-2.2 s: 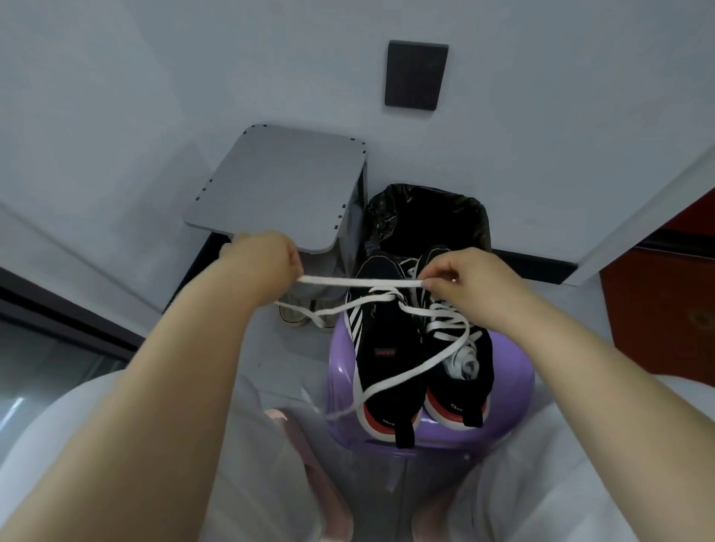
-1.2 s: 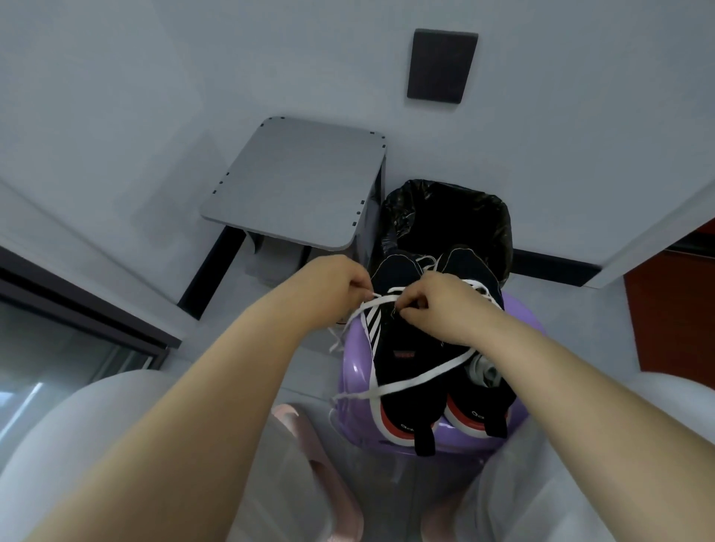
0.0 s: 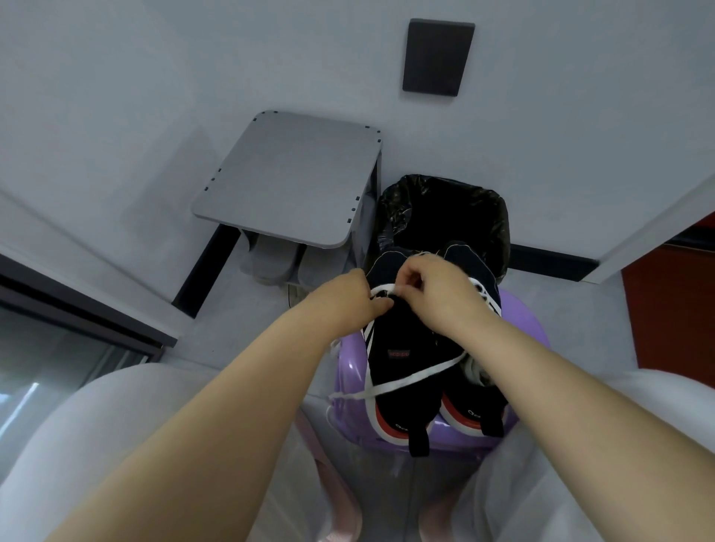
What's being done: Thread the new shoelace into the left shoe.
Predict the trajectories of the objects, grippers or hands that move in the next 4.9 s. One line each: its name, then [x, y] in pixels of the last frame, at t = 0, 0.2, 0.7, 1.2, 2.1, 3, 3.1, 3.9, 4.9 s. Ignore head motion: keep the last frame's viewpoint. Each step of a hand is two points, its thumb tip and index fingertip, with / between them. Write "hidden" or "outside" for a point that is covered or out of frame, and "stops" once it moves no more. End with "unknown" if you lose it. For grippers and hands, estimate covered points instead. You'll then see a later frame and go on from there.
white flat shoelace: [385, 291] [399, 288] [395, 293] [407, 296] [398, 291] [431, 291] [454, 299] [421, 294] [401, 294]
black sneaker with red and white sole: [401, 348] [401, 347] [403, 347] [401, 347] [406, 348] [436, 389] [436, 389] [424, 357] [402, 353]
left hand: [393, 299]/[365, 295] [393, 300]/[375, 276] [393, 300]/[379, 297] [391, 302]/[363, 292] [386, 301]/[400, 271] [461, 333]/[468, 319] [448, 303]/[450, 310] [428, 305]/[414, 298] [386, 313]/[380, 319]
right hand: [395, 285]/[395, 287] [492, 197]/[493, 198] [397, 291]/[398, 290] [426, 243]/[438, 248] [399, 294]/[411, 295] [485, 257]/[457, 255] [479, 254]/[449, 248] [432, 298]/[422, 299] [423, 289]/[418, 274]

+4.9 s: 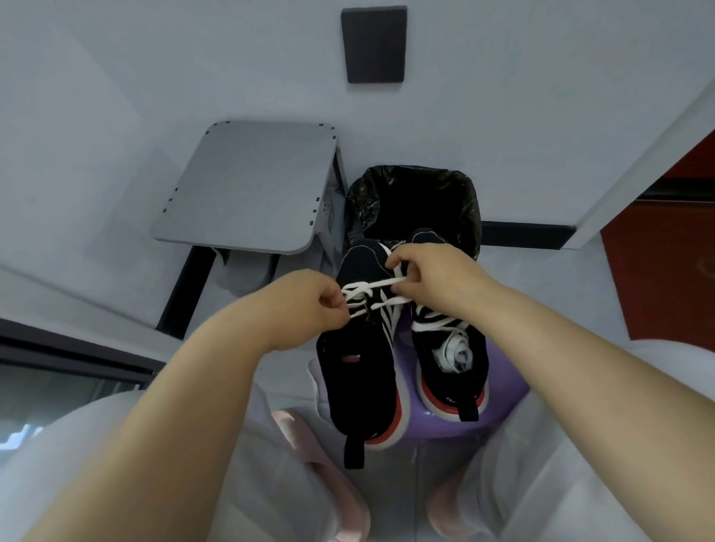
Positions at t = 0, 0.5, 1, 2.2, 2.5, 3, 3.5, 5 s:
white flat shoelace: [366, 291] [366, 294] [365, 282] [342, 292] [352, 286] [358, 287] [361, 295] [344, 285]
black sneaker with red and white sole: [361, 352] [366, 355] [369, 348] [368, 342] [366, 343] [370, 341] [373, 344] [362, 347]
left hand: [350, 313]/[346, 319] [345, 302]/[350, 310] [342, 262]/[351, 269] [283, 227]/[279, 245] [350, 308]/[333, 312] [342, 261]/[340, 285] [344, 326]/[315, 342] [257, 263]/[275, 253]
right hand: [389, 282]/[384, 267] [363, 322]/[400, 299] [370, 317]/[393, 297] [377, 316]/[396, 283] [382, 227]/[414, 232] [384, 299]/[395, 286] [377, 300]/[381, 290] [393, 260]/[384, 255]

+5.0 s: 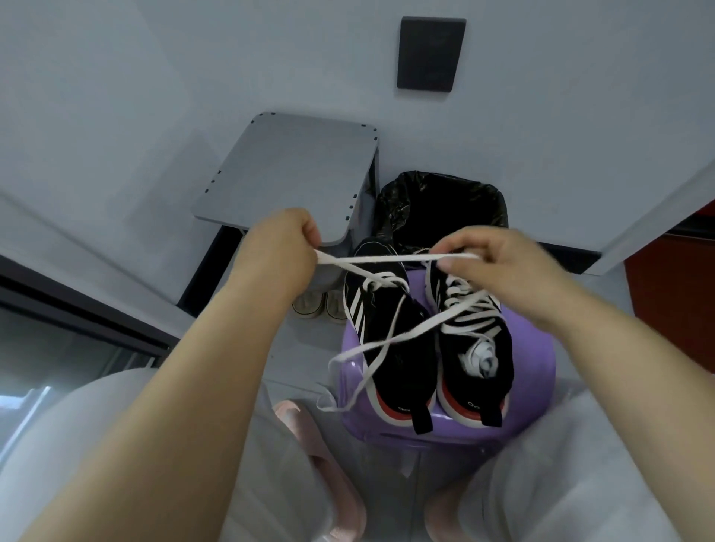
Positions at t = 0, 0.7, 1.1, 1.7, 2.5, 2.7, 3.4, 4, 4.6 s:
white flat shoelace: [382, 279] [385, 279] [395, 324] [393, 328] [374, 285] [375, 284] [386, 282] [383, 288] [388, 285]
left hand: [298, 249]/[317, 242] [305, 269]/[302, 279] [418, 272]/[417, 261] [387, 282]/[391, 272] [361, 291]/[357, 295] [361, 291]/[356, 295] [386, 302]/[354, 281] [365, 279]/[365, 281] [343, 288]/[339, 285]
right hand: [434, 260]/[427, 254] [449, 246]/[436, 248] [391, 278]/[387, 279] [376, 282]/[372, 279] [372, 309]/[369, 298] [374, 308]/[368, 297] [452, 206]/[441, 208] [387, 288]/[384, 281] [559, 162]/[564, 167]

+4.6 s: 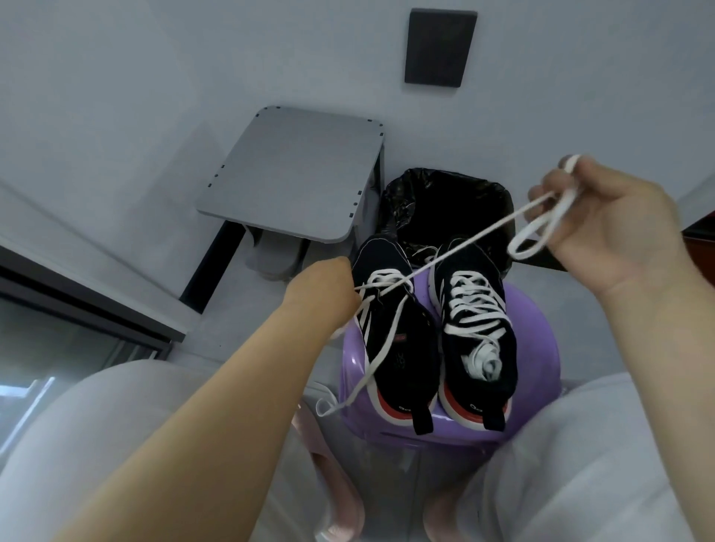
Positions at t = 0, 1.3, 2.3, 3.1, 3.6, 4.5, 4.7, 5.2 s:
white flat shoelace: [391, 285] [396, 282] [410, 287] [404, 282] [402, 282] stops
black sneaker with red and white sole: [398, 338] [402, 337] [409, 342] [412, 346] [410, 346] [412, 345] [412, 345] [405, 335]
left hand: [346, 287]/[342, 283] [384, 296]/[376, 268] [399, 302]/[391, 296] [428, 300]/[407, 307] [419, 314]/[413, 308] [400, 298]/[403, 303] [413, 302]/[408, 293] [391, 234]/[400, 246]
right hand: [571, 161]/[576, 166] [415, 259]/[425, 271] [465, 276]/[453, 275] [426, 295]/[419, 296] [415, 297]/[407, 296] [409, 319]/[411, 294] [423, 313]/[414, 292] [432, 305]/[426, 275]

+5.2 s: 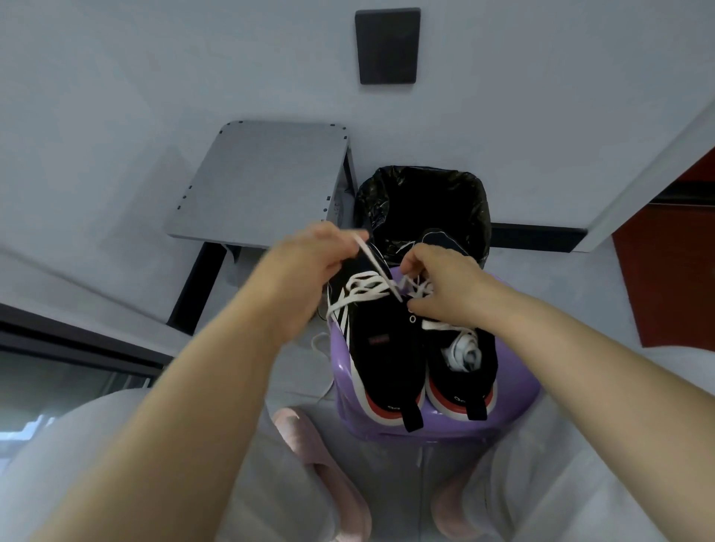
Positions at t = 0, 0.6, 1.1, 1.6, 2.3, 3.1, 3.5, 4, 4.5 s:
white flat shoelace: [369, 287] [372, 289] [393, 279] [379, 288] [373, 292] [369, 292] [369, 290] [358, 300] [358, 296]
left hand: [352, 238]/[360, 250] [363, 291]/[348, 298] [387, 284]/[383, 301] [358, 261]/[354, 278] [355, 309]/[336, 314] [334, 358]/[309, 356] [350, 305]/[344, 302] [367, 297]/[397, 285] [271, 272]/[304, 247]
right hand: [408, 302]/[398, 273] [389, 293]/[392, 295] [385, 286]/[411, 286] [395, 310]/[408, 290] [395, 314]/[424, 277] [393, 305]/[391, 283] [384, 328]/[372, 317] [315, 350]/[299, 333] [404, 286]/[391, 298]

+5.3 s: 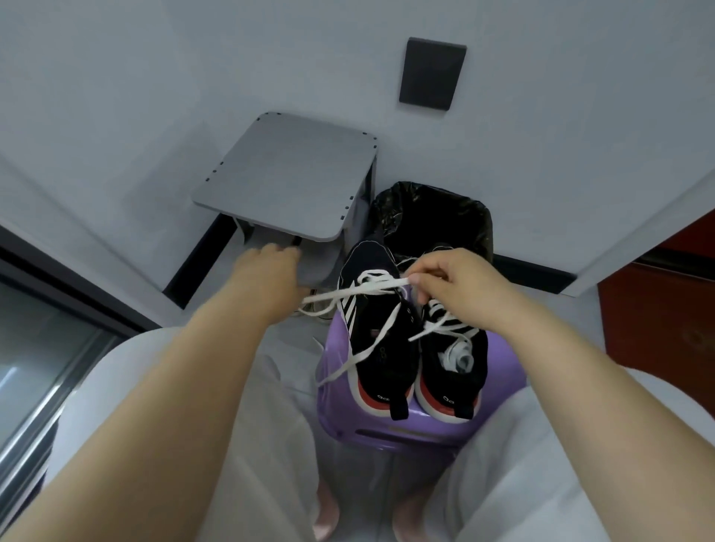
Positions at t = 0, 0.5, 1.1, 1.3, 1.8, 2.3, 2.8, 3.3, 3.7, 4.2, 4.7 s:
white flat shoelace: [378, 286] [380, 283] [361, 290] [367, 287] [372, 282] [372, 282] [375, 291] [376, 286] [375, 289] [374, 288] [384, 289]
left hand: [305, 282]/[303, 258] [368, 273]/[363, 284] [363, 273]/[357, 282] [350, 277]/[343, 285] [353, 293]/[351, 299] [361, 290]/[355, 299] [374, 305]/[344, 291] [366, 289]/[359, 292] [346, 288]/[344, 283] [332, 269]/[348, 275] [345, 288]/[352, 287]
right hand: [405, 275]/[396, 285] [395, 282]/[383, 288] [367, 275]/[369, 281] [355, 295]/[371, 314] [370, 304]/[367, 291] [369, 303]/[362, 299] [510, 212]/[514, 214] [377, 291]/[372, 297] [479, 233]/[470, 230] [376, 306]/[381, 313] [421, 282]/[433, 294]

